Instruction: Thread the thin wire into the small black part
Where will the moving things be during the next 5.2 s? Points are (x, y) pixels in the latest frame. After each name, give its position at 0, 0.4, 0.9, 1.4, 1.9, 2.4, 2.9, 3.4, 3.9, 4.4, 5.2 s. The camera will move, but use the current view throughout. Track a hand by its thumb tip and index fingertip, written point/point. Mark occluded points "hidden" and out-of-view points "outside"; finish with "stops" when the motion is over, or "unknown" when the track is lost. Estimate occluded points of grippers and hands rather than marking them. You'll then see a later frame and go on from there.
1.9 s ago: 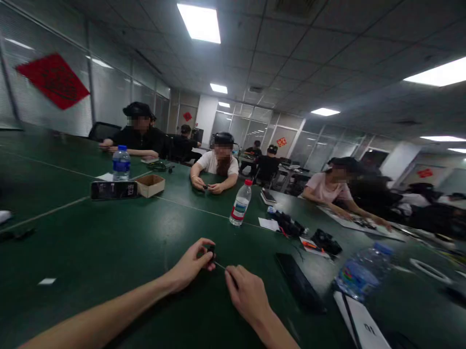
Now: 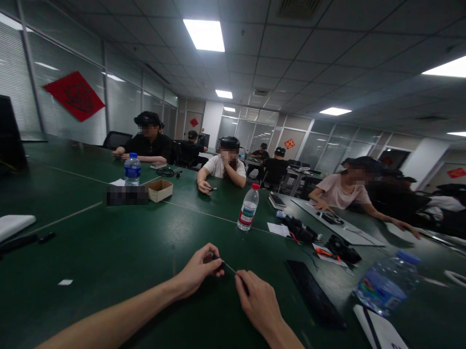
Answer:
small black part: (213, 260) (214, 261) (212, 260) (213, 261) (213, 259) (216, 258) (219, 257) (218, 260) (219, 264) (221, 266) (219, 263)
thin metal wire tool: (233, 271) (233, 271) (233, 271) (234, 272) (234, 273) (234, 272) (233, 272) (231, 274) (230, 277) (245, 263) (229, 276)
left hand: (222, 258)/(219, 255) (223, 259)/(221, 259) (220, 262)/(220, 250) (219, 267)/(219, 254) (222, 259)/(219, 254) (220, 256)/(221, 252) (220, 256)/(223, 245) (220, 259)/(224, 249) (223, 262)/(227, 254) (226, 265)/(229, 258) (222, 261)/(226, 252)
right hand: (239, 277)/(235, 279) (238, 277)/(235, 278) (238, 277)/(235, 278) (239, 277)/(235, 279) (238, 277)/(235, 280) (239, 277)/(235, 281) (238, 278)/(236, 281) (236, 280)/(234, 281) (236, 280)/(237, 289) (244, 267)/(242, 279) (234, 280)/(237, 288)

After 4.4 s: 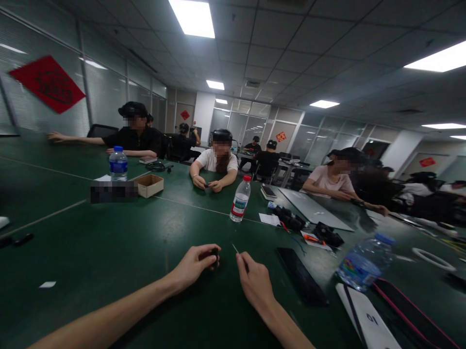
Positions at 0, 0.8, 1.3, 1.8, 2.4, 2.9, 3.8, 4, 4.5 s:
thin metal wire tool: (237, 252) (222, 266) stops
left hand: (219, 255)/(222, 248) (215, 252)/(219, 243) (215, 250)/(219, 242) (214, 250)/(218, 241) (212, 251)/(216, 240) (215, 251)/(218, 242) (212, 248)/(214, 238) (213, 249)/(215, 239) (214, 251)/(217, 240)
right hand: (237, 256)/(235, 267) (227, 269)/(230, 276) stops

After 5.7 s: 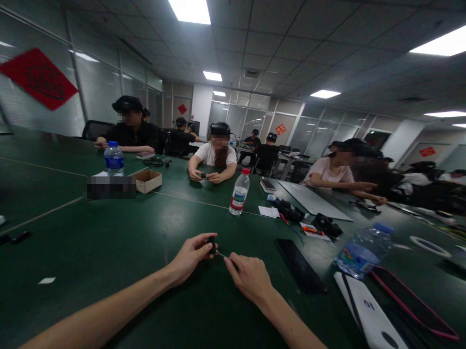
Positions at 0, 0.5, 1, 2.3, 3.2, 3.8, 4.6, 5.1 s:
right hand: (227, 258)/(231, 267) (234, 249)/(235, 261) (229, 259)/(232, 266) (227, 261)/(232, 269) (227, 261)/(232, 268) (232, 254)/(235, 265) (228, 259)/(233, 267) (228, 260)/(234, 267)

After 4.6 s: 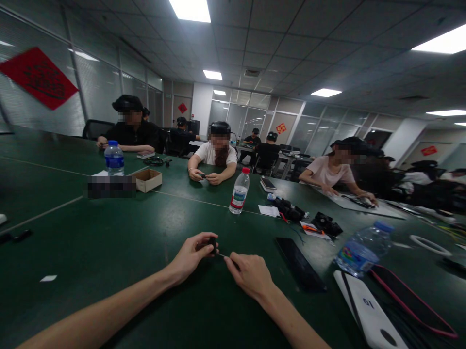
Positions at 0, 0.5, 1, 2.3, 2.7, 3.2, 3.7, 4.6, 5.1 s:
thin metal wire tool: (224, 256) (224, 257) (237, 242) (229, 250) (228, 251) (228, 250) (226, 252) stops
left hand: (213, 245)/(217, 236) (215, 247)/(219, 238) (219, 254)/(224, 242) (215, 252)/(216, 238) (217, 255)/(216, 240) (218, 254)/(219, 243) (216, 241)/(220, 247) (215, 245)/(218, 238) (214, 246)/(218, 241)
right hand: (228, 258)/(232, 265) (228, 258)/(234, 265) (238, 244)/(238, 255) (231, 252)/(234, 262) (231, 252)/(234, 262) (231, 253)/(235, 263) (230, 255)/(234, 265) stops

